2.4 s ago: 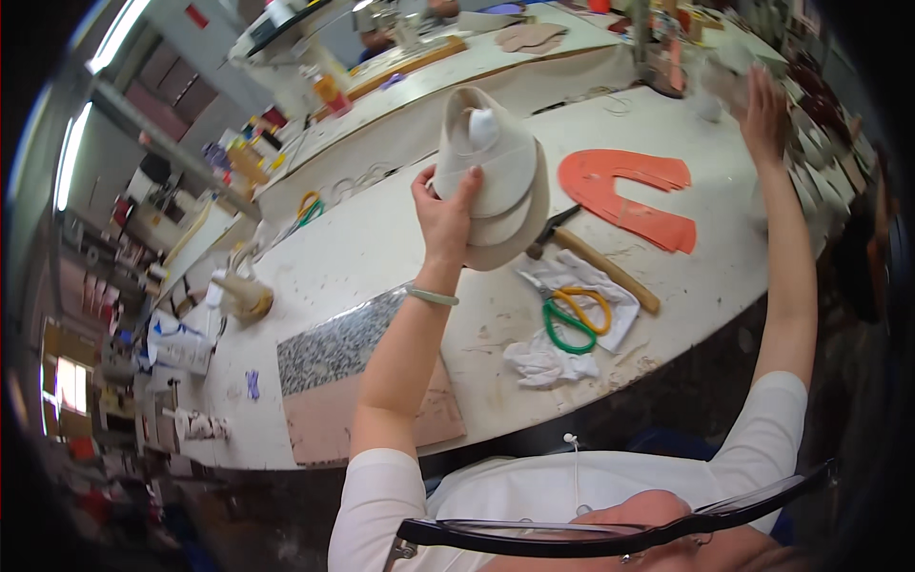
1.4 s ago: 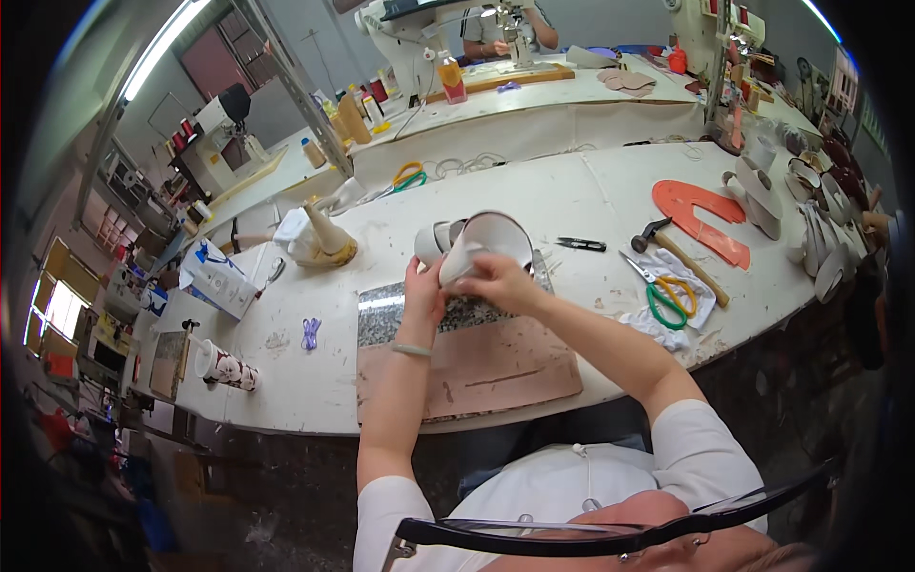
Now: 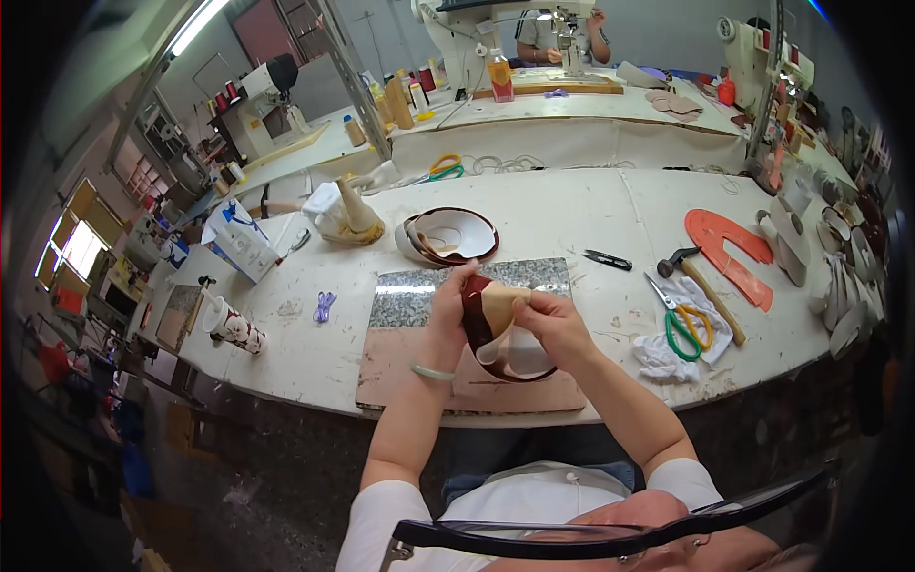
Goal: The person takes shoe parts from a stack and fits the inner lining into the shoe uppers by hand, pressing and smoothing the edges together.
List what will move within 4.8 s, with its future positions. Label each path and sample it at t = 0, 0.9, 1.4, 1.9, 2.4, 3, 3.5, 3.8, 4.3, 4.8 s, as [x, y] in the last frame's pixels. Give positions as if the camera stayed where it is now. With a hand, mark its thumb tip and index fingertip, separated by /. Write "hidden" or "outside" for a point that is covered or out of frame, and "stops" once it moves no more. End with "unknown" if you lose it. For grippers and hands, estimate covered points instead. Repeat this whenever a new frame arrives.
burgundy shoe upper with lining: [503, 326] [504, 295] [501, 332] [518, 278] [518, 329] [521, 329] [515, 328] [503, 337] [497, 320] [501, 318]
left hand: [472, 268]/[482, 279] [465, 294]/[490, 281] [437, 322]/[443, 310] [489, 328]/[486, 324] [496, 363]/[491, 353] [500, 363]/[486, 356] [485, 368]/[476, 362] [501, 360]/[501, 358] [467, 356]/[472, 346] [495, 359]/[488, 354]
right hand: [513, 304]/[497, 303] [527, 268]/[513, 262] [516, 351]/[512, 338] [536, 339]/[541, 334] [523, 360]/[529, 349] [526, 360]/[529, 350] [525, 365]/[507, 371] [515, 365]/[514, 357] [546, 356]/[536, 358] [542, 379]/[532, 363]

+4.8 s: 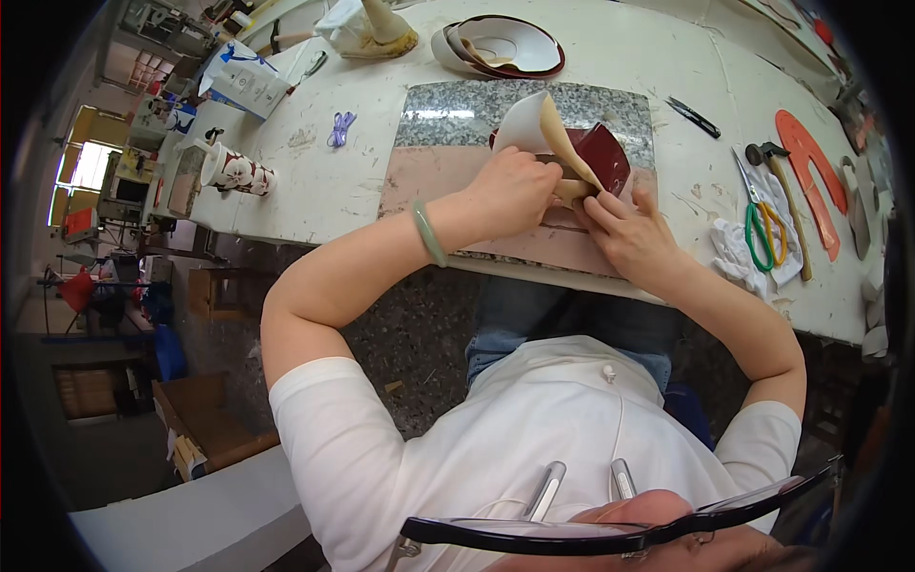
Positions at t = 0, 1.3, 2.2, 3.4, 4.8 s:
burgundy shoe upper with lining: [562, 150] [511, 159] [475, 183] [464, 195] [528, 205]
left hand: [548, 201]/[540, 192] [507, 201]/[496, 200] [486, 216]/[484, 213] [470, 216]/[473, 200] [482, 192]/[478, 177]
right hand: [603, 238]/[592, 214] [564, 232]/[556, 221] [534, 233]/[524, 218] [512, 228]/[495, 218] [574, 204]/[574, 191]

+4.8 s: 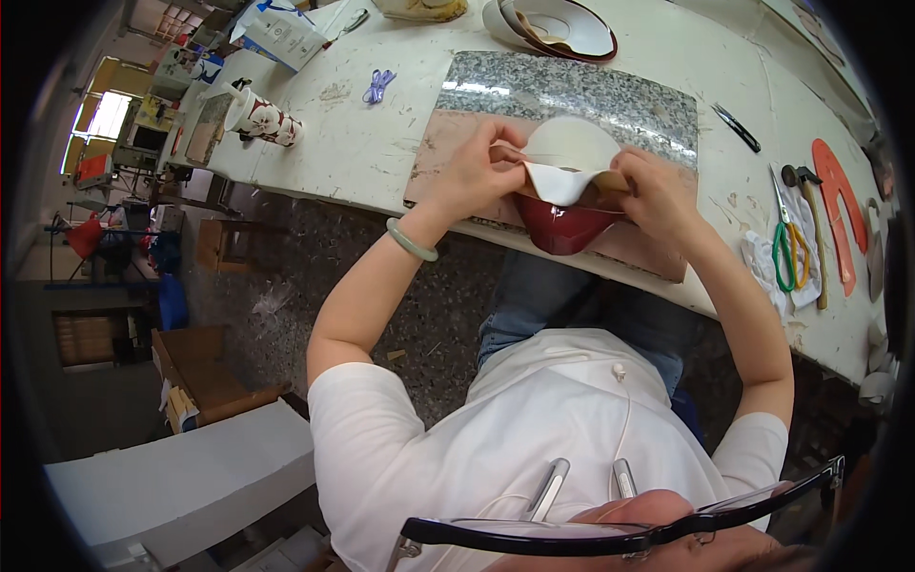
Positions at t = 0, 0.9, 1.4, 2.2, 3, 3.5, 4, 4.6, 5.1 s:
burgundy shoe upper with lining: [568, 186] [574, 195] [578, 195] [562, 216] [551, 199] [558, 197] [554, 194] [544, 191] [548, 190]
left hand: [523, 166]/[520, 150] [591, 171]/[562, 168] [586, 168]/[557, 160] [557, 192]/[564, 173] [552, 182]/[529, 161] [540, 177]/[532, 157] [527, 178]/[510, 156] [516, 176]/[510, 154] [511, 152]/[503, 150]
right hand: [613, 192]/[615, 180] [602, 179]/[619, 182] [625, 216]/[608, 194] [582, 196]/[577, 164] [570, 173]/[582, 157] [563, 176]/[564, 145] [549, 167]/[550, 148] [554, 166]/[557, 148] [552, 209]/[522, 169]

